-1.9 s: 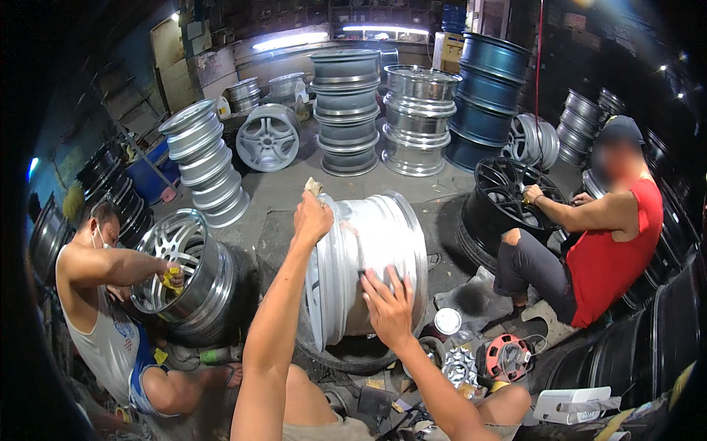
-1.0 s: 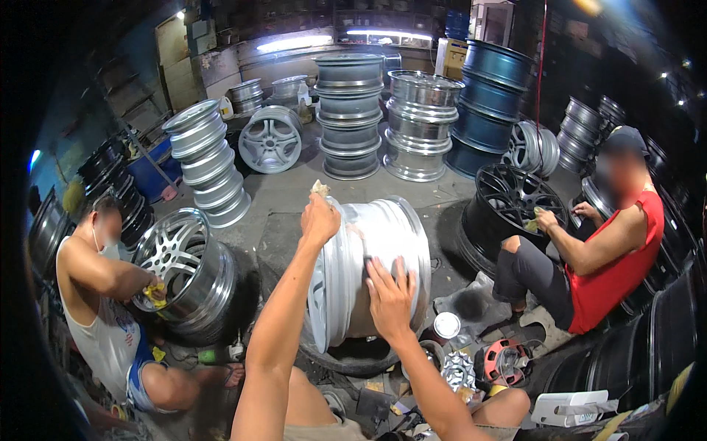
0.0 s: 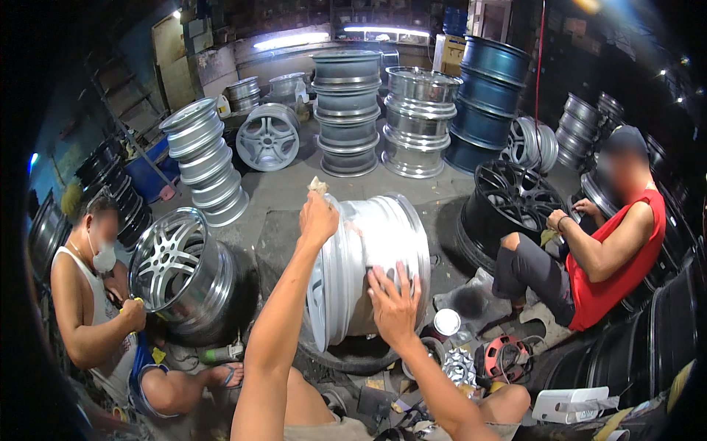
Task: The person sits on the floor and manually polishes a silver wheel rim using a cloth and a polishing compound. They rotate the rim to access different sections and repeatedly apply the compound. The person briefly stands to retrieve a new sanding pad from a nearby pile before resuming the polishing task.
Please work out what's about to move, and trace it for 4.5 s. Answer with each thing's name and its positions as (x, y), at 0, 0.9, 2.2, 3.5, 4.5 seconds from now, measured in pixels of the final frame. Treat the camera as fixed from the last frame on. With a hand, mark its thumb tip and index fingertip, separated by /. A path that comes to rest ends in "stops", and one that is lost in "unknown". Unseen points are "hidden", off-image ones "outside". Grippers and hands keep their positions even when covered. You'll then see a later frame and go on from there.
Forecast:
beige cloth rag: (317, 185) (350, 254) (334, 357) hidden (329, 209)
small dark sandpaper piece: (384, 273) (450, 321) (418, 356) (419, 364) (369, 245)
left hand: (327, 205)/(314, 198) (372, 273)/(372, 250) (382, 358)/(370, 357) (376, 351)/(372, 344) (329, 208)/(321, 212)
right hand: (372, 285)/(372, 268) (458, 319)/(453, 313) (420, 362)/(420, 362) (415, 367)/(418, 363) (375, 260)/(375, 251)

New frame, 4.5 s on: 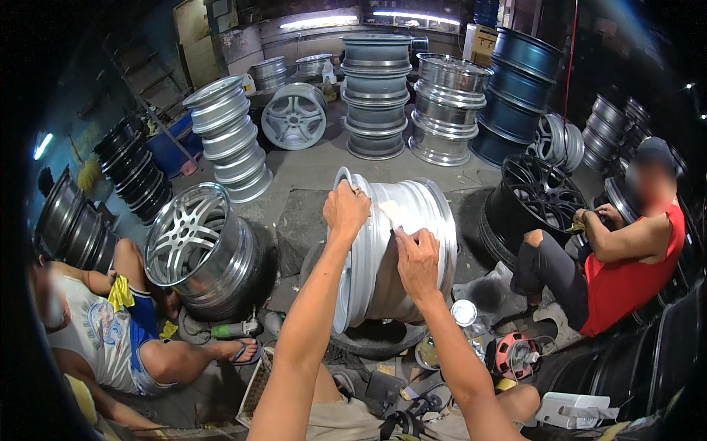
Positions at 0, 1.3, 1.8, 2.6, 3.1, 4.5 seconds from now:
small dark sandpaper piece: (398, 232) (404, 231) (409, 257) (408, 244) (403, 236) (404, 253)
right hand: (402, 247)/(402, 238) (407, 245)/(407, 236) (407, 263)/(407, 255) (410, 252)/(410, 245) (405, 253)/(406, 240) (409, 263)/(403, 248)

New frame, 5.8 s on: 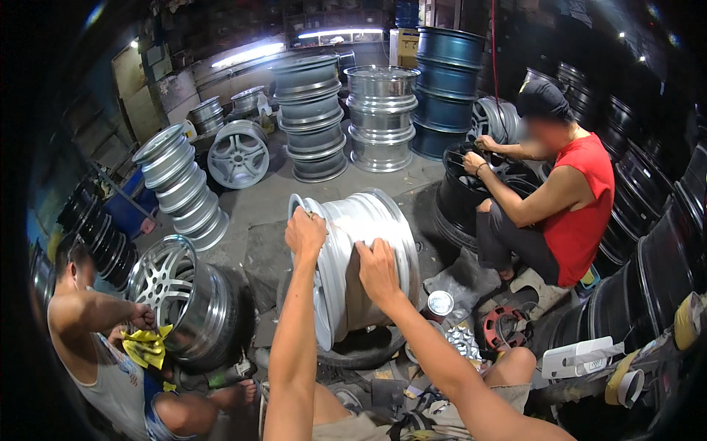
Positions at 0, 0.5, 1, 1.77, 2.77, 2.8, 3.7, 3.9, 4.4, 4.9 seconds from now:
silver wheel rim: (353, 266) (352, 267) (345, 266) (342, 264) (341, 263) (338, 264) (348, 264) (351, 264) stops
beige cloth rag: (314, 216) (319, 217) (320, 216) (329, 210) (326, 212) (324, 213) (314, 214) (318, 215) (309, 217) (313, 219)
small dark sandpaper piece: (360, 245) (370, 259) (368, 262) (372, 243) (357, 243) (359, 252) (355, 237) (363, 260) (356, 245) (361, 257)

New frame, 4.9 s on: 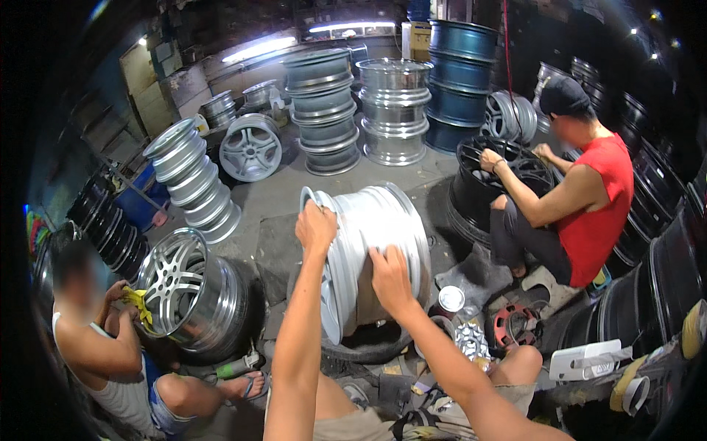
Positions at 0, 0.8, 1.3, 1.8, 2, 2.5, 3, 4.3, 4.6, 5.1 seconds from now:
beige cloth rag: (326, 211) (334, 169) (357, 229) (382, 384) stops
small dark sandpaper piece: (373, 250) (432, 294) (457, 321) hidden hidden hidden hidden hidden hidden hidden
left hand: (325, 209)/(318, 212) (328, 151)/(313, 154) (365, 243)/(363, 238) (407, 361)/(403, 359) (499, 401)/(494, 400) (501, 403)/(493, 402) (510, 417)/(506, 423) (369, 272)/(355, 243) (372, 282)/(361, 253) (371, 298)/(372, 288)
right hand: (379, 260)/(374, 248) (437, 299)/(431, 294) (462, 327)/(457, 322) (421, 364)/(417, 360) (399, 379)/(400, 377) (399, 385)/(403, 384) (399, 384)/(403, 382) (425, 339)/(426, 337) (437, 333)/(439, 330) (434, 340)/(434, 338)

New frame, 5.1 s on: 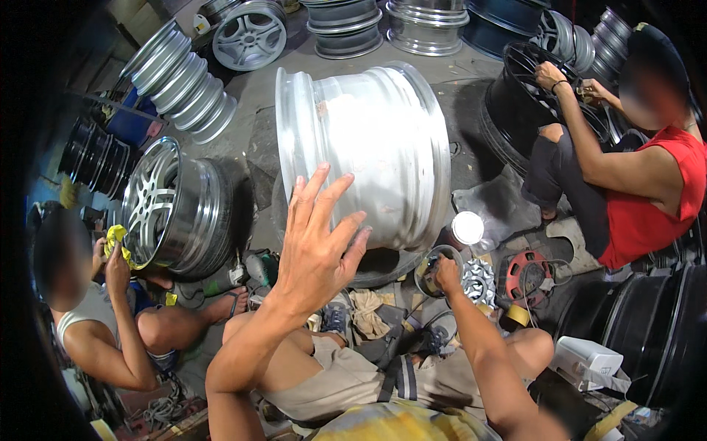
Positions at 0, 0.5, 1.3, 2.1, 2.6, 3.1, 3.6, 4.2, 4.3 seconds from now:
small gray sandpaper piece: (434, 268) (433, 262) (433, 279) (461, 262) (456, 262) (446, 251) (445, 258) (441, 257) (455, 252)
left hand: (356, 235)/(359, 222) (368, 242)/(371, 232) (358, 187)/(357, 159) (449, 269)/(448, 260) (443, 273)/(442, 259) (435, 248)/(429, 244) (437, 254)/(430, 255) (407, 292)/(393, 296) (384, 309)/(375, 299)
right hand: (438, 266)/(439, 264) (433, 269)/(438, 265) (427, 284)/(434, 282) (450, 265)/(457, 264) (452, 261)/(451, 248) (458, 250)/(452, 250) (453, 257)/(452, 260) (440, 255)/(445, 255) (449, 249)/(455, 250)

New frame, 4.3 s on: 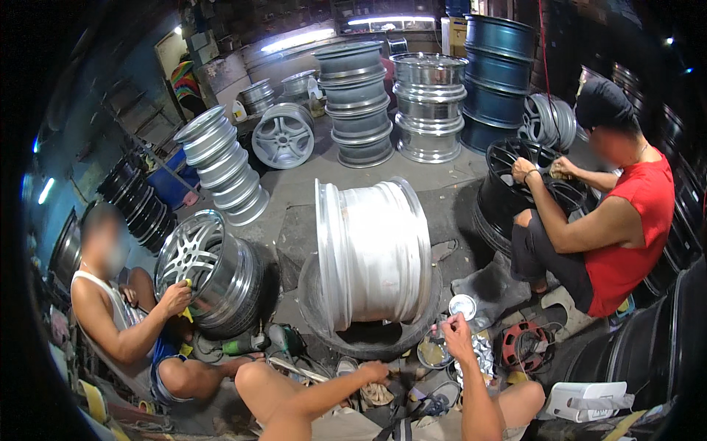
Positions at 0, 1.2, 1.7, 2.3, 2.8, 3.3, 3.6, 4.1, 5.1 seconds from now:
beige cloth rag: (377, 392) (302, 217) (358, 209) (350, 188) (350, 190) stops
small gray sandpaper piece: (449, 324) (460, 312) (430, 293) (374, 244) (371, 239) (378, 244) (379, 248) (379, 246) (386, 262)
left hand: (390, 382)/(382, 374) (315, 181)/(324, 176) (350, 194)/(332, 181) (338, 178)/(316, 180) (341, 181)/(320, 180) (342, 184)/(321, 180) stops
right hand: (443, 322)/(448, 323) (459, 312)/(465, 312) (423, 295)/(430, 291) (379, 253)/(375, 244) (379, 249)/(374, 240) (381, 253)/(379, 245) (382, 251)/(381, 243) (380, 251)/(380, 243) (387, 265)/(385, 256)

